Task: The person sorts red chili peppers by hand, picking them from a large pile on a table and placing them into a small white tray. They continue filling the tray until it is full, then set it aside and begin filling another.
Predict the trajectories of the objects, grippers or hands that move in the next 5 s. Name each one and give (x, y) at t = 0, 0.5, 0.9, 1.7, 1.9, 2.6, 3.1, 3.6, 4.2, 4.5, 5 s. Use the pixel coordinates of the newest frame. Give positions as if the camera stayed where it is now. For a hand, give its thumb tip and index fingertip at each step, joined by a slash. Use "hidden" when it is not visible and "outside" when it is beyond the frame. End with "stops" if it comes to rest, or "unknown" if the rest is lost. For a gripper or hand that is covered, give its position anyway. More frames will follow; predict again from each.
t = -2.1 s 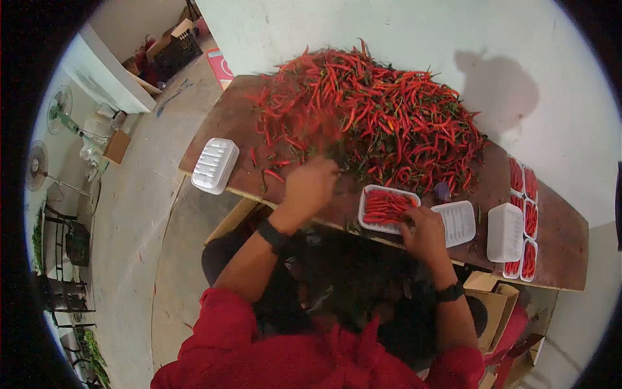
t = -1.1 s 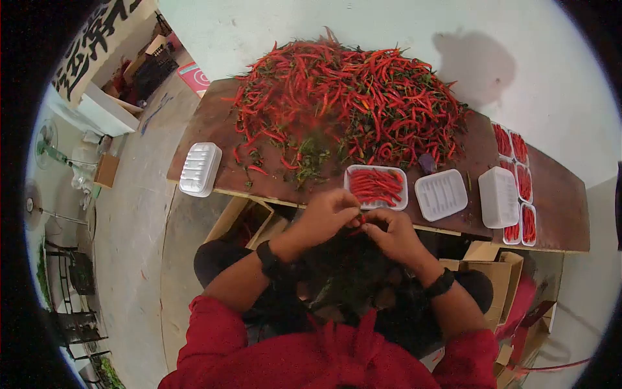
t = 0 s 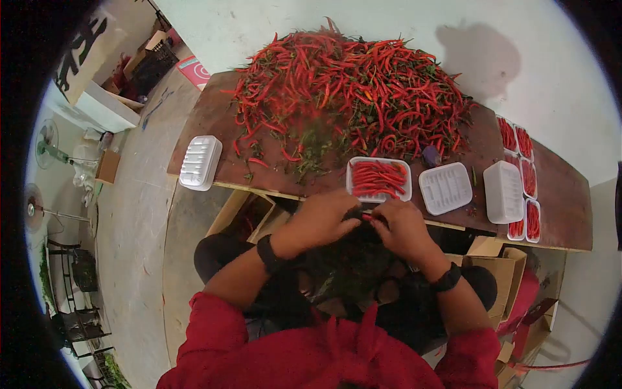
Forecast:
red chili pepper: (367, 218) (375, 199) (380, 193) (374, 191) (374, 193) hidden hidden hidden hidden hidden hidden
red chili pepper: (259, 161) (259, 161) (259, 161) (259, 161) (259, 161) (320, 181) (372, 199) (368, 194) (365, 211) (363, 219) (370, 216)
left hand: (357, 221)/(355, 208) (364, 206)/(364, 197) (367, 197)/(364, 191) (364, 196)/(362, 191) (363, 195)/(361, 191) (261, 161)/(260, 157) (359, 207)/(364, 190) (357, 198)/(355, 191) (345, 224)/(343, 220) (350, 225)/(347, 218) (357, 221)/(356, 220)
right hand: (371, 221)/(376, 216) (385, 205)/(384, 196) (397, 198)/(396, 189) (386, 199)/(386, 191) (384, 198)/(383, 190) (396, 193)/(399, 186) (370, 204)/(373, 194) (379, 198)/(378, 193) (378, 207)/(372, 209) (374, 215)/(370, 215) (379, 211)/(375, 210)

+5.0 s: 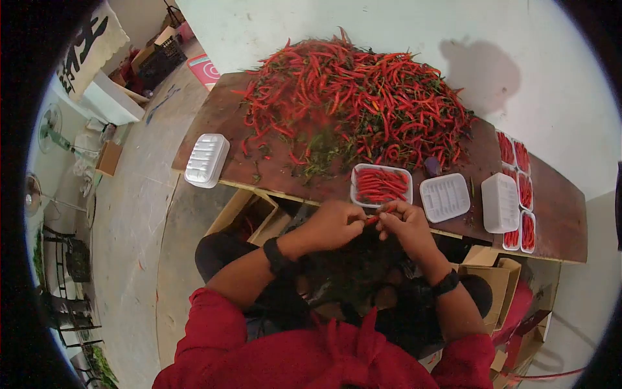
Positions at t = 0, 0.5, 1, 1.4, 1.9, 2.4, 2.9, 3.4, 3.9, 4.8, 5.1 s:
red chili pepper: (373, 220) (371, 220) (388, 211) (393, 208) (380, 214) (381, 211) (385, 197) (387, 195) (389, 195) hidden hidden
left hand: (361, 225)/(360, 223) (363, 226)/(360, 226) (353, 189)/(356, 179) (354, 187)/(356, 181) (363, 222)/(362, 213) (374, 220)/(373, 215) (370, 204)/(370, 195) (372, 205)/(375, 196) (373, 204)/(375, 199) (367, 201)/(371, 197) (367, 200)/(370, 197)
right hand: (383, 216)/(378, 215) (380, 216)/(376, 214) (393, 205)/(390, 207) (401, 207)/(397, 203) (390, 212)/(386, 207) (387, 213)/(386, 203) (398, 211)/(393, 201) (400, 209)/(395, 199) (400, 207)/(399, 198) (402, 201)/(400, 192) (398, 205)/(393, 194)

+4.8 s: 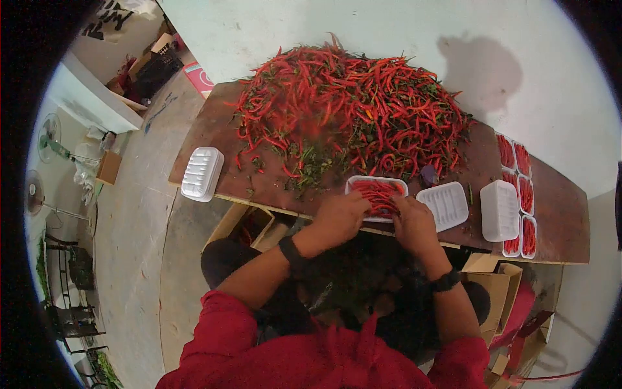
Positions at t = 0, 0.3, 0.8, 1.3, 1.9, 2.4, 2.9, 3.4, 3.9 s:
red chili pepper: (290, 173) (290, 173) hidden hidden (376, 222) (370, 223) (353, 248) (370, 235) (372, 230)
left hand: (361, 214)/(366, 210) (361, 214)/(364, 211) (292, 171)/(294, 166) (319, 199)/(319, 193) (345, 240)/(342, 232) (359, 238)/(362, 234) (359, 241)/(361, 238) (360, 241)/(361, 233) (361, 232)/(361, 226)
right hand: (396, 214)/(395, 205) (392, 217)/(387, 207) (405, 213)/(405, 202) (373, 236)/(373, 224) (373, 234)/(372, 229) (369, 233)/(366, 229) (361, 249)/(356, 240) (379, 246)/(376, 238) (384, 234)/(383, 227)

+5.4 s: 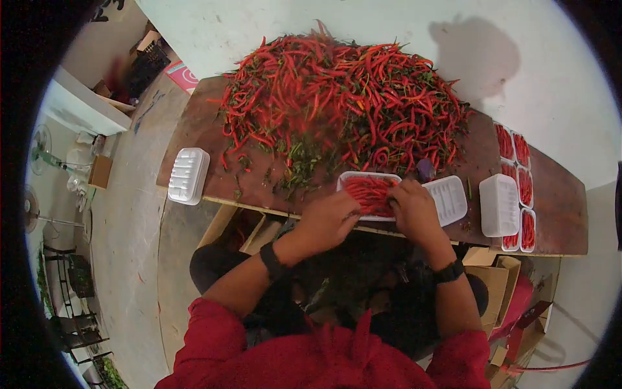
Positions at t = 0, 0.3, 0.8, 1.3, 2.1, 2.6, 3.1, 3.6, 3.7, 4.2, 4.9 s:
small red chili pepper: (289, 160) (289, 160) (289, 160) (289, 160) (318, 203) (339, 233) (331, 230) (320, 221) (312, 217) hidden hidden
short red chili pepper: (224, 160) (224, 160) (224, 160) (224, 160) (224, 160) (224, 160) (224, 160) (224, 160) (224, 160) (224, 160) (269, 189)
left hand: (355, 218)/(356, 210) (357, 218)/(365, 203) (361, 213)/(372, 199) (360, 212)/(372, 201) (301, 175)/(297, 162) (331, 247)/(335, 231) (320, 243)/(318, 233) (312, 231)/(308, 221) (305, 230)/(301, 220) (230, 222)/(224, 212) (266, 174)/(260, 169)
right hand: (394, 203)/(393, 196) (392, 204)/(389, 196) (392, 205)/(390, 196) (389, 205)/(388, 198) (379, 220)/(379, 211) (342, 239)/(343, 236) (332, 235)/(335, 227) (327, 223)/(330, 214) (316, 223)/(319, 212) (293, 251)/(299, 242) (316, 260)/(322, 251)

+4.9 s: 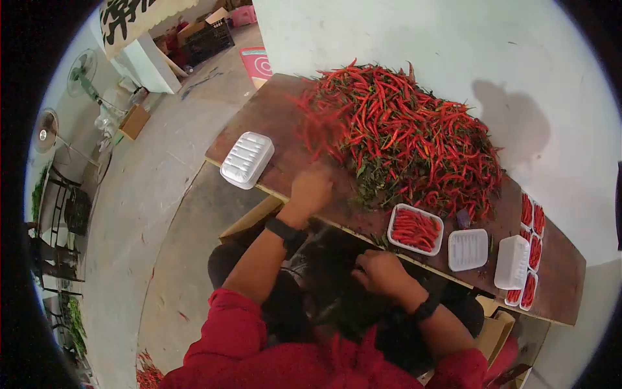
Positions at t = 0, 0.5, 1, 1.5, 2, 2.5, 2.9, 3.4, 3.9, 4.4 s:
short red chili pepper: (332, 198) (370, 235) (393, 246) (400, 251) (403, 253) (404, 242) hidden hidden hidden hidden
left hand: (329, 183)/(325, 178) (364, 235)/(369, 228) (374, 251)/(372, 242) (396, 261)/(395, 256) (402, 266)/(405, 253) (401, 243)/(405, 234) (399, 206)/(399, 197) (409, 214)/(411, 209) stops
right hand: (356, 274)/(363, 267) (379, 243)/(380, 236) (396, 248)/(394, 242) (405, 257)/(402, 251) (407, 260)/(405, 258) (414, 251)/(409, 250) (426, 242)/(422, 241) stops

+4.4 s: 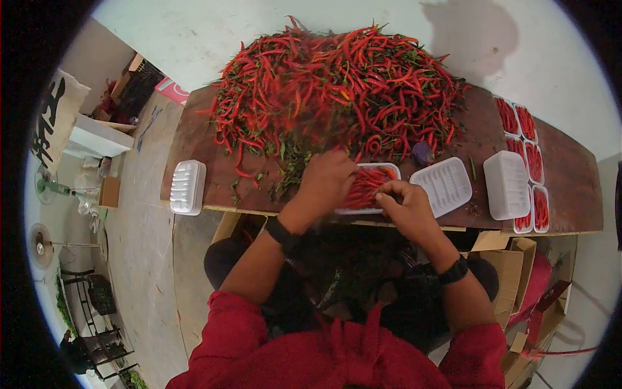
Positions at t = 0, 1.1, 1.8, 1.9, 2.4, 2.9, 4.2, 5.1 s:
curved red chili pepper: (243, 174) hidden (358, 213) (360, 215) (365, 210) (385, 195) hidden hidden
left hand: (351, 178)/(353, 169) (251, 177)/(251, 171) (350, 218)/(352, 216) (353, 220)/(352, 215) (353, 225)/(350, 218) (347, 248)/(340, 241) (349, 190)/(353, 173) (303, 164)/(303, 146)
right hand: (377, 195)/(378, 195) (387, 191)/(385, 190) (358, 230)/(356, 223) (357, 231)/(356, 225) (365, 214)/(363, 213) (390, 196)/(392, 188) (387, 184)/(383, 175) (386, 185)/(384, 176)

